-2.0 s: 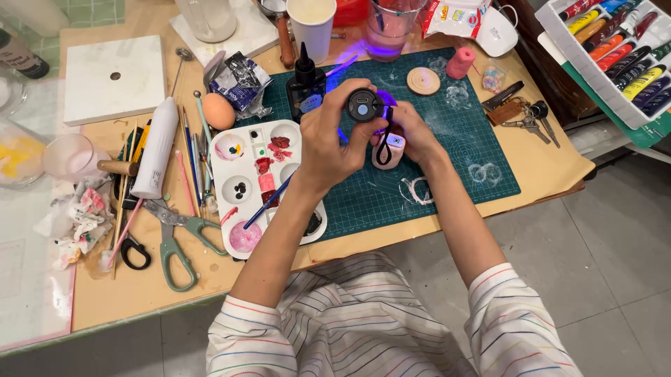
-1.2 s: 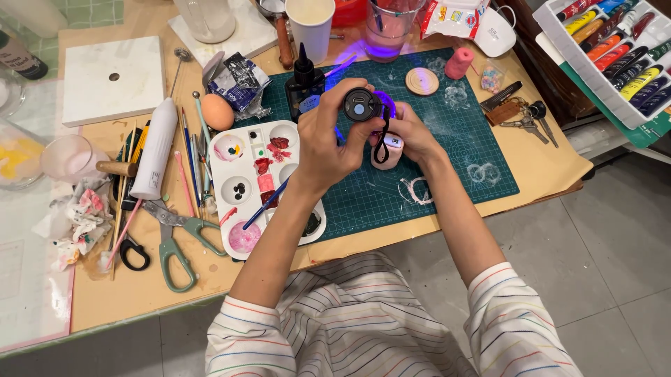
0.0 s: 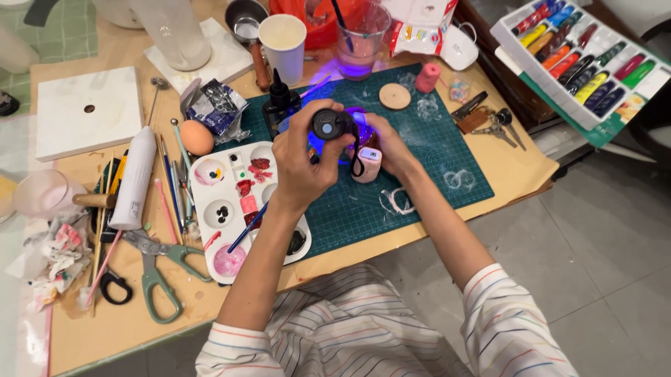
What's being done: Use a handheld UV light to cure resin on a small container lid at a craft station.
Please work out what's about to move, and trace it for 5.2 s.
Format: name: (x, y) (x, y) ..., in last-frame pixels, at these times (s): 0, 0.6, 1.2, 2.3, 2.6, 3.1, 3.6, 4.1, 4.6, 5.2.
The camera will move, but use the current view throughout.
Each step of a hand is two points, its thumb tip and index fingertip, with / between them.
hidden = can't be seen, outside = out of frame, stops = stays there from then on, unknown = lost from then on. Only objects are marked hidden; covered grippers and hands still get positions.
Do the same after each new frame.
black UV flashlight: (331, 125) (329, 125) (326, 125) (325, 126) (326, 126) (336, 132) (345, 136) stops
left hand: (353, 131)/(327, 103) (354, 134)/(325, 103) (351, 133)/(322, 103) (351, 133)/(320, 102) (351, 133)/(319, 104) (358, 141)/(332, 110) (366, 145)/(342, 113) stops
right hand: (363, 113)/(346, 119) (358, 115)/(345, 127) (352, 128)/(347, 131) (364, 112)/(349, 124) (380, 100)/(347, 123) (372, 103)/(350, 112) stops

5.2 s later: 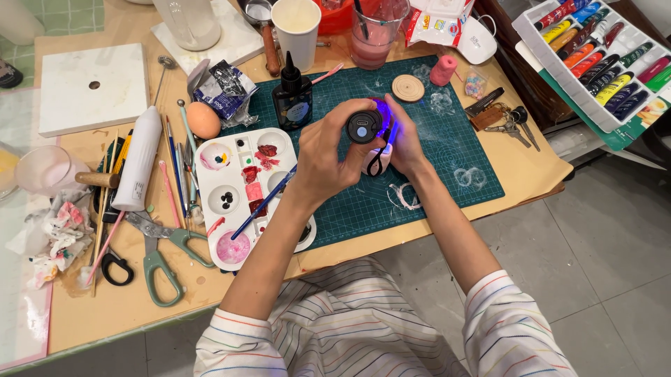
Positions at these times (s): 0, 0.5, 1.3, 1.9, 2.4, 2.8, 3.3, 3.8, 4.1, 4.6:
black UV flashlight: (363, 127) (363, 126) (363, 128) (384, 140) (375, 135) (378, 136) (370, 133) (355, 125) stops
small pink container with red domed lid: (380, 153) (380, 153) (379, 153) (370, 106) (377, 158) (378, 161) (376, 156) (376, 142) stops
left hand: (383, 138)/(362, 103) (382, 138)/(362, 103) (383, 138)/(362, 102) (392, 146)/(385, 117) (381, 138)/(373, 110) (383, 142)/(378, 114) (382, 138)/(370, 109) (377, 132)/(353, 100) stops
right hand: (391, 98)/(366, 101) (392, 98)/(366, 101) (391, 98)/(366, 105) (390, 96)/(352, 106) (388, 98)/(353, 108) (387, 97)/(351, 107) (389, 99)/(361, 107) (392, 98)/(366, 106) (394, 99)/(366, 107) (394, 141)/(365, 112)

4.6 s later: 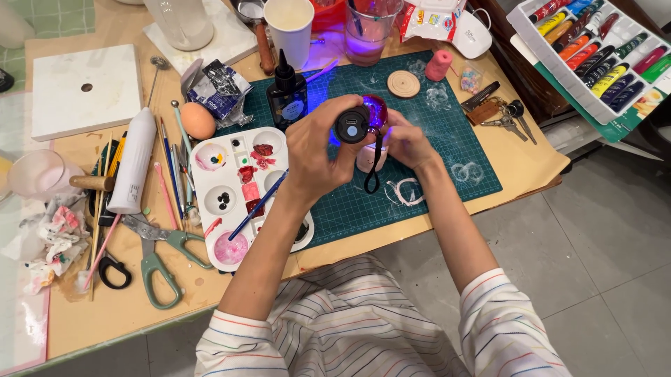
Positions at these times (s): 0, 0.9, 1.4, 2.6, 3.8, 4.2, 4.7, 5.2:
right hand: (390, 139)/(361, 109) (383, 139)/(360, 114) (382, 137)/(362, 114) (384, 138)/(363, 113) (383, 126)/(364, 110) (385, 119)/(365, 103) (403, 91)/(357, 98) (393, 97)/(368, 103)

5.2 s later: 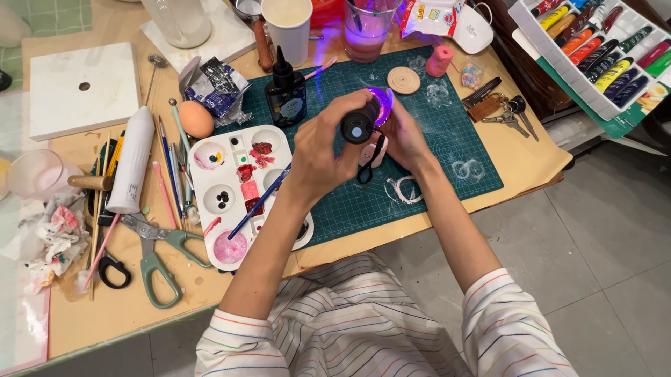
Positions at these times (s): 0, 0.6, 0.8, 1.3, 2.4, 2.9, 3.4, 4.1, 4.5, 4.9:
black UV flashlight: (359, 125) (355, 129) (355, 130) (355, 133) (342, 148) (346, 179) (346, 189) (373, 231) (347, 207) (332, 198)
left hand: (374, 129)/(355, 97) (379, 135)/(353, 103) (378, 135)/(353, 104) (379, 139)/(355, 109) (361, 160)/(342, 121) (365, 187)/(345, 153) (367, 196)/(342, 160) (383, 227)/(363, 190) (343, 194)/(316, 165) (324, 182)/(296, 157)
right hand: (392, 94)/(366, 100) (393, 89)/(354, 92) (397, 88)/(355, 93) (395, 90)/(364, 96) (392, 102)/(360, 101) (395, 121)/(359, 99) (395, 137)/(362, 102) (395, 145)/(365, 107) (394, 144)/(365, 105) (399, 140)/(369, 102)

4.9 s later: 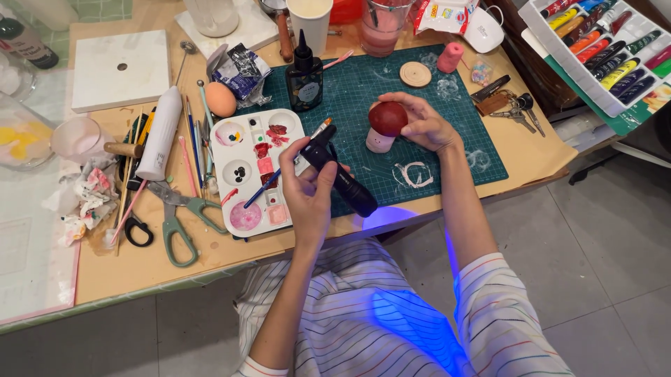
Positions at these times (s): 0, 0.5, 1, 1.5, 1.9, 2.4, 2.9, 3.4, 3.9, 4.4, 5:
black UV flashlight: (340, 180) (369, 97) (388, 75) (381, 100) (382, 80) (396, 86) (382, 96) (371, 99) (371, 100) (366, 96) (366, 97)
left hand: (333, 164)/(308, 140) (375, 97)/(338, 47) (399, 90)/(383, 44) (395, 115)/(374, 78) (394, 94)/(375, 52) (405, 106)/(394, 64) (391, 114)/(377, 73) (387, 113)/(363, 74) (388, 114)/(362, 78) (383, 109)/(357, 74) (382, 109)/(357, 76)
right hand: (407, 133)/(380, 97) (403, 90)/(381, 95) (395, 91)/(378, 99) (402, 86)/(383, 90) (402, 96)/(385, 104) (402, 103)/(385, 104) (401, 130)/(379, 93) (399, 131)/(378, 92) (399, 119)/(378, 92) (400, 127)/(378, 92) (404, 89)/(377, 93)

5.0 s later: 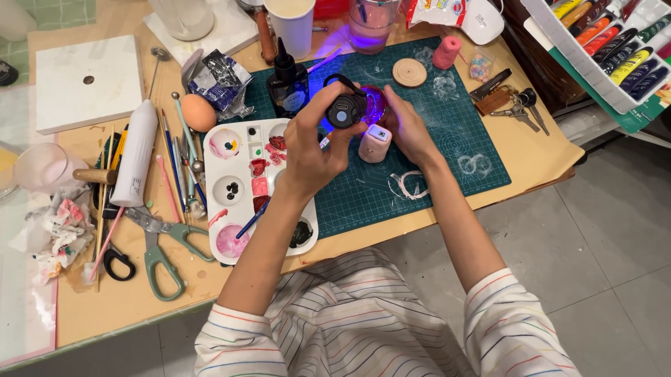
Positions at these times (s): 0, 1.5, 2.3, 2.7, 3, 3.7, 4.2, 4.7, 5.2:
left hand: (364, 121)/(333, 91) (370, 127)/(339, 97) (371, 130)/(344, 98) (372, 131)/(343, 99) (370, 131)/(342, 101) (365, 128)/(339, 97) (370, 130)/(343, 99) (365, 126)/(331, 95) (366, 126)/(330, 94)
right hand: (389, 88)/(361, 93) (387, 90)/(360, 93) (385, 95)/(365, 99) (384, 95)/(362, 95) (379, 125)/(351, 82) (377, 129)/(355, 85) (374, 129)/(355, 80) (373, 112)/(357, 86) (372, 102)/(357, 87)

